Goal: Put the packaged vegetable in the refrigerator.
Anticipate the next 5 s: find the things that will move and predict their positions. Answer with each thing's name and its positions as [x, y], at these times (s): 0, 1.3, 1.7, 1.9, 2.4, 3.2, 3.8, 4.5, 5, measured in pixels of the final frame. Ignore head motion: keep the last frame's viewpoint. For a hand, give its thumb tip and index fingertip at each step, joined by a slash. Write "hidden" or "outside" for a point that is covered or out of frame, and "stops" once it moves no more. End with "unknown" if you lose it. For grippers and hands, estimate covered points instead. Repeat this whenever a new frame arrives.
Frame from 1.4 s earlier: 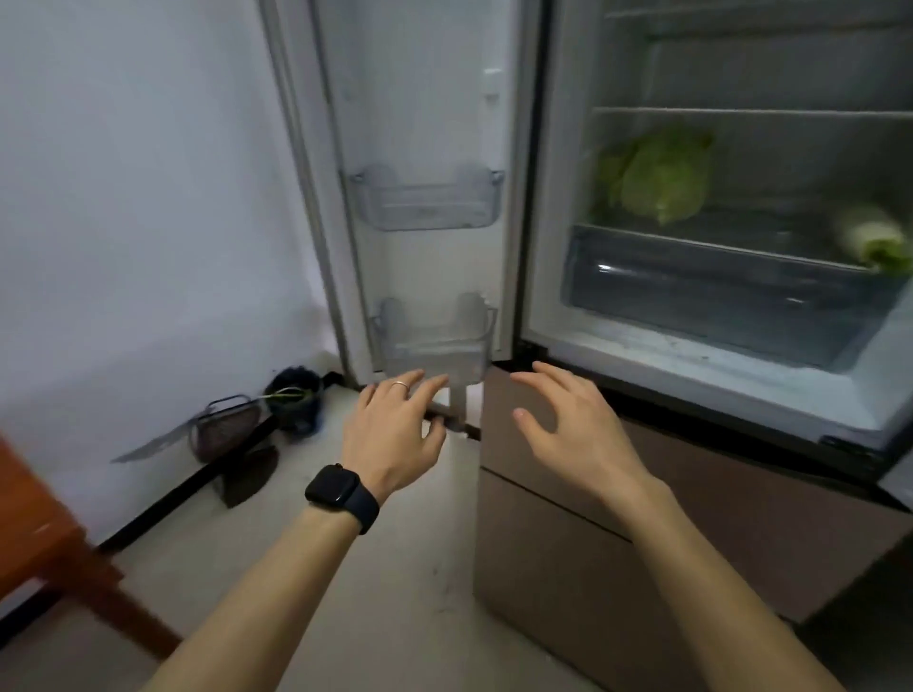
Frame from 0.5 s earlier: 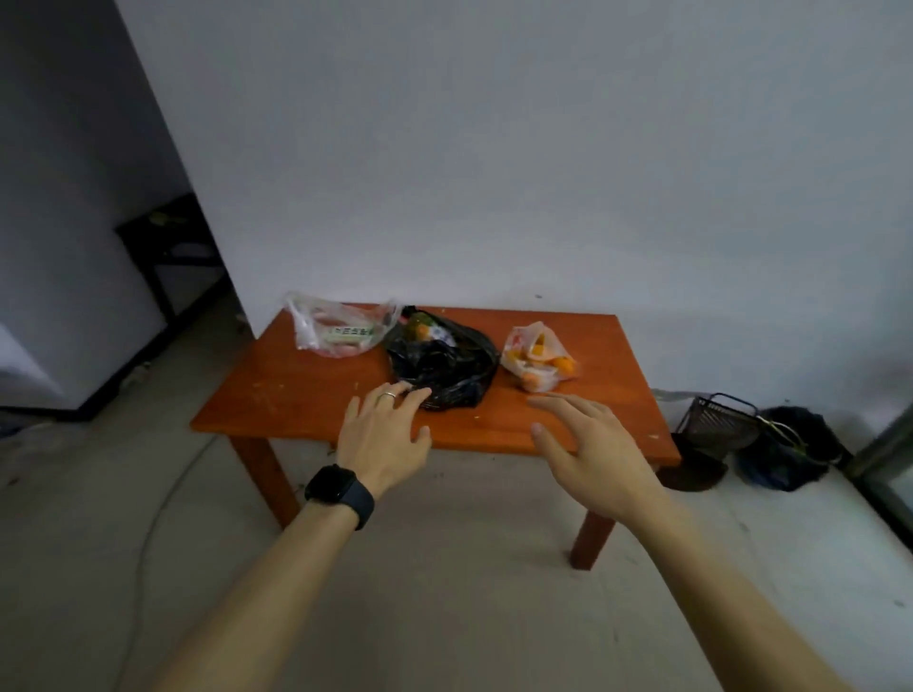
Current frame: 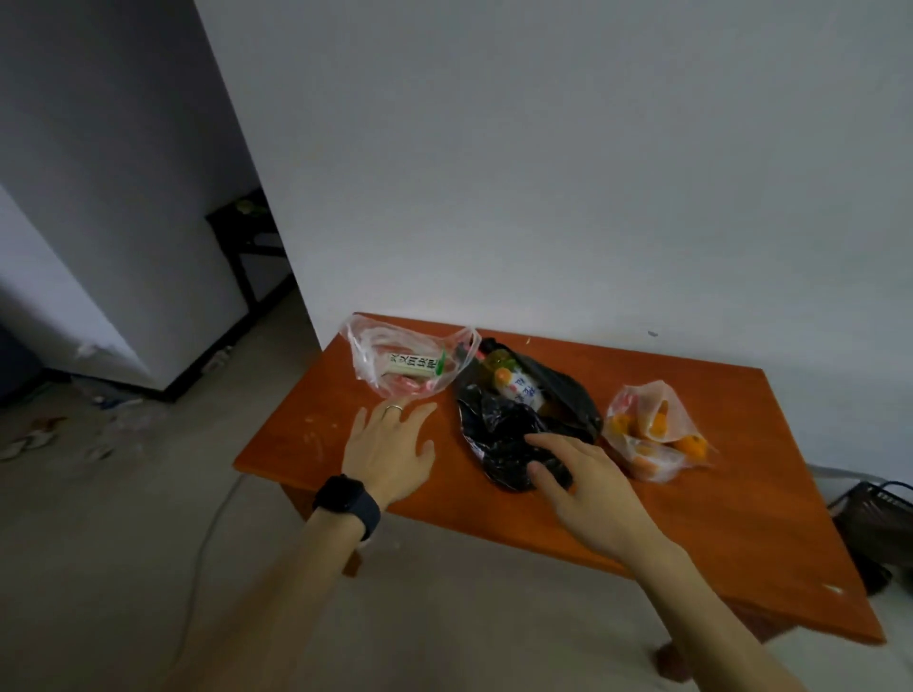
white and green food packet: [414, 364] [413, 355] [400, 340] [389, 328] [402, 300] [505, 328] outside hidden hidden
clear plastic bag: [407, 360] [393, 366] [390, 366] [391, 361] [381, 355] [385, 314] hidden hidden hidden
left hand: [432, 438]/[433, 398] [374, 363]/[406, 335] [372, 357]/[394, 333] [372, 354]/[393, 333] [375, 338]/[387, 336] [502, 324]/[515, 321] unknown
right hand: [533, 461]/[527, 433] [431, 358]/[439, 370] [425, 347]/[421, 355] [406, 330]/[403, 339] [436, 295]/[429, 291] [542, 318]/[590, 321] unknown

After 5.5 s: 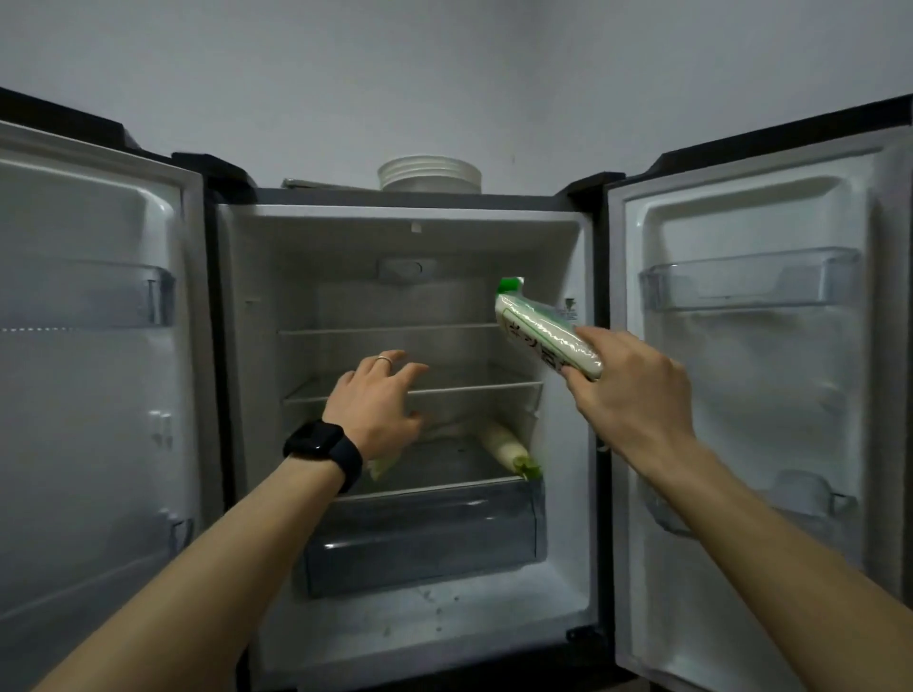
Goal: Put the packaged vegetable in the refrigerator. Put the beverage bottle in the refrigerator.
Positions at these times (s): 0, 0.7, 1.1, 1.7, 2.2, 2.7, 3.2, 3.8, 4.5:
white and green food packet: [546, 332] [493, 288] [469, 310] [531, 318] [502, 314] stops
left hand: [422, 413]/[427, 361] [432, 313]/[428, 306] [430, 314]/[425, 308] [426, 315]/[426, 309] [423, 360]/[423, 325] [343, 641]/[334, 567] unknown
right hand: [565, 366]/[576, 327] [517, 292]/[507, 268] [462, 306]/[473, 309] [457, 311]/[483, 301] [477, 336]/[480, 333] [425, 616]/[410, 583] unknown

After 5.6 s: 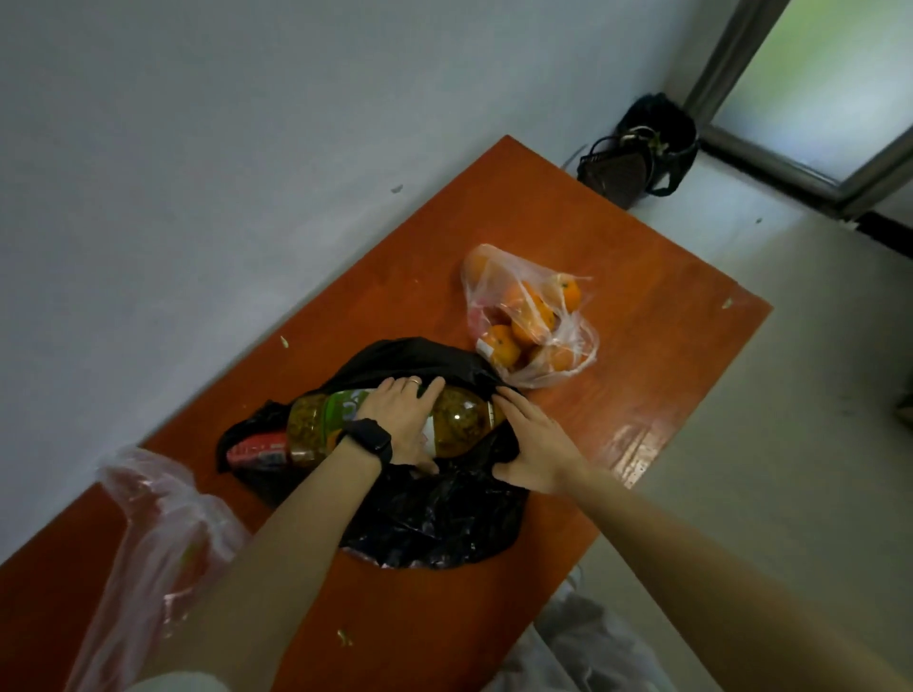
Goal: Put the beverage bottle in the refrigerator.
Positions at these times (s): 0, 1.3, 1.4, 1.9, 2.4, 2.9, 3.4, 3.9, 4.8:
black plastic bag: [421, 492] [408, 529] [408, 529] [408, 529] hidden hidden hidden hidden hidden
large orange juice bottle: [392, 424] [372, 340] [379, 311] outside hidden hidden hidden hidden hidden
left hand: [440, 466]/[440, 372] [397, 300]/[325, 268] [394, 254]/[340, 242] outside unknown
right hand: [490, 466]/[494, 393] [415, 438]/[456, 317] [385, 425]/[455, 272] outside unknown

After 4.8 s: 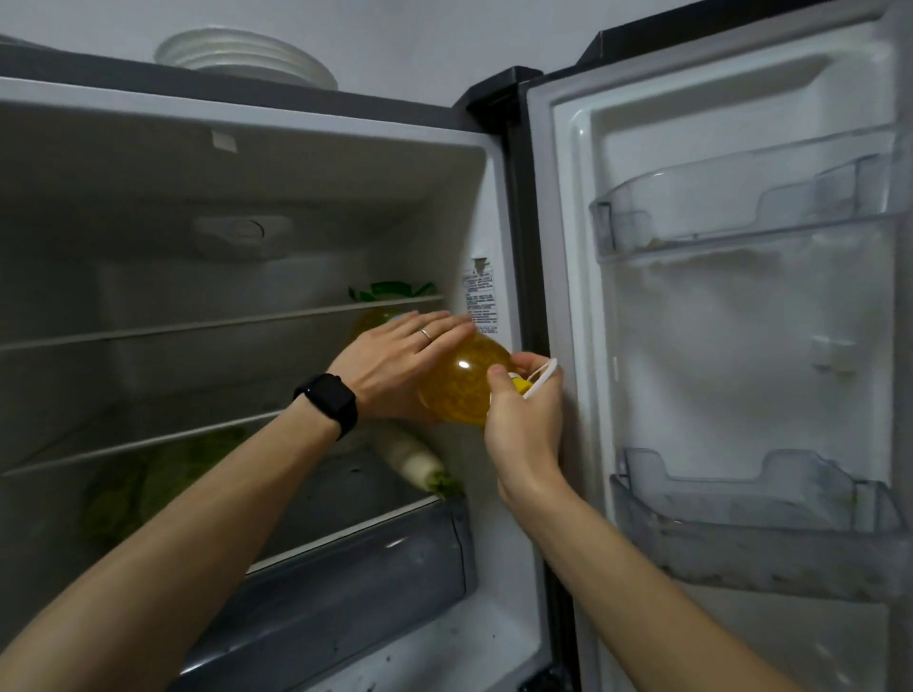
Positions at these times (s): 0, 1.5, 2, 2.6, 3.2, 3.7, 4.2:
large orange juice bottle: [449, 374] [398, 338] [391, 337] [384, 345] [384, 345] hidden hidden
left hand: [441, 424]/[466, 320] [404, 333]/[386, 315] [392, 339]/[383, 325] [363, 402]/[369, 369] outside/[286, 614] unknown
right hand: [497, 362]/[514, 350] [415, 376]/[425, 383] [407, 374]/[415, 382] [403, 370]/[408, 387] [426, 631]/[404, 613] unknown

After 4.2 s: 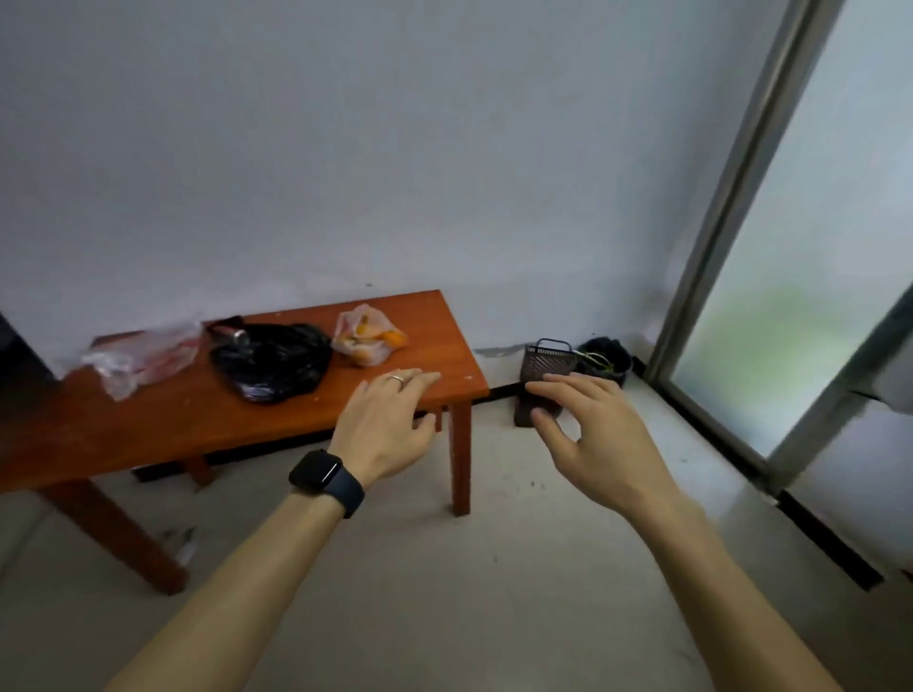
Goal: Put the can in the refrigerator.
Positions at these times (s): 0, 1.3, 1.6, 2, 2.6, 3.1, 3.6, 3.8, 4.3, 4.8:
red cola can: hidden hidden hidden [219, 347] [222, 352] [228, 353] [239, 283] [274, 281] [400, 304] [602, 291]
blue cola can: hidden hidden hidden [222, 337] [222, 337] [233, 352] [242, 272] [262, 265] [371, 309] [586, 331]
left hand: [433, 411]/[434, 367] [173, 328]/[180, 312] [210, 339]/[226, 320] [211, 363]/[200, 373] [215, 357]/[242, 340] [222, 360]/[243, 343] [241, 284]/[252, 275] [271, 279]/[288, 271] [380, 311]/[406, 283] [595, 280]/[630, 234]
right hand: [536, 411]/[529, 384] [216, 319]/[225, 310] [233, 334]/[258, 321] [237, 363]/[246, 365] [235, 346]/[250, 346] [242, 375]/[255, 362] [239, 302]/[268, 289] [267, 293]/[303, 273] [370, 326]/[433, 323] [569, 343]/[679, 340]

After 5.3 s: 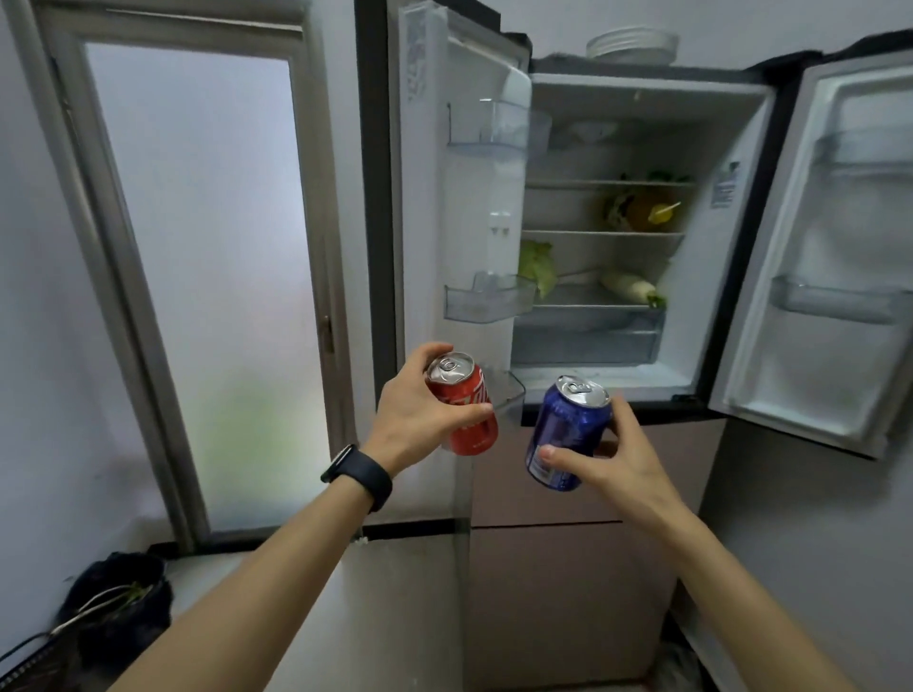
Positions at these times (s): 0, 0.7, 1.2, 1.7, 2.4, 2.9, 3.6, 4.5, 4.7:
red cola can: [462, 404] [477, 379] [459, 402] [454, 404] [453, 404] [453, 404] hidden hidden hidden
blue cola can: [568, 432] [535, 353] [504, 382] [494, 379] [520, 379] hidden hidden hidden hidden
left hand: [491, 409]/[454, 347] [507, 375]/[471, 340] [487, 399]/[458, 371] [477, 395]/[451, 366] [489, 448]/[464, 419] outside unknown
right hand: [543, 456]/[576, 390] [519, 381]/[530, 336] [498, 399]/[495, 367] [483, 400]/[485, 363] [532, 422]/[522, 405] outside unknown

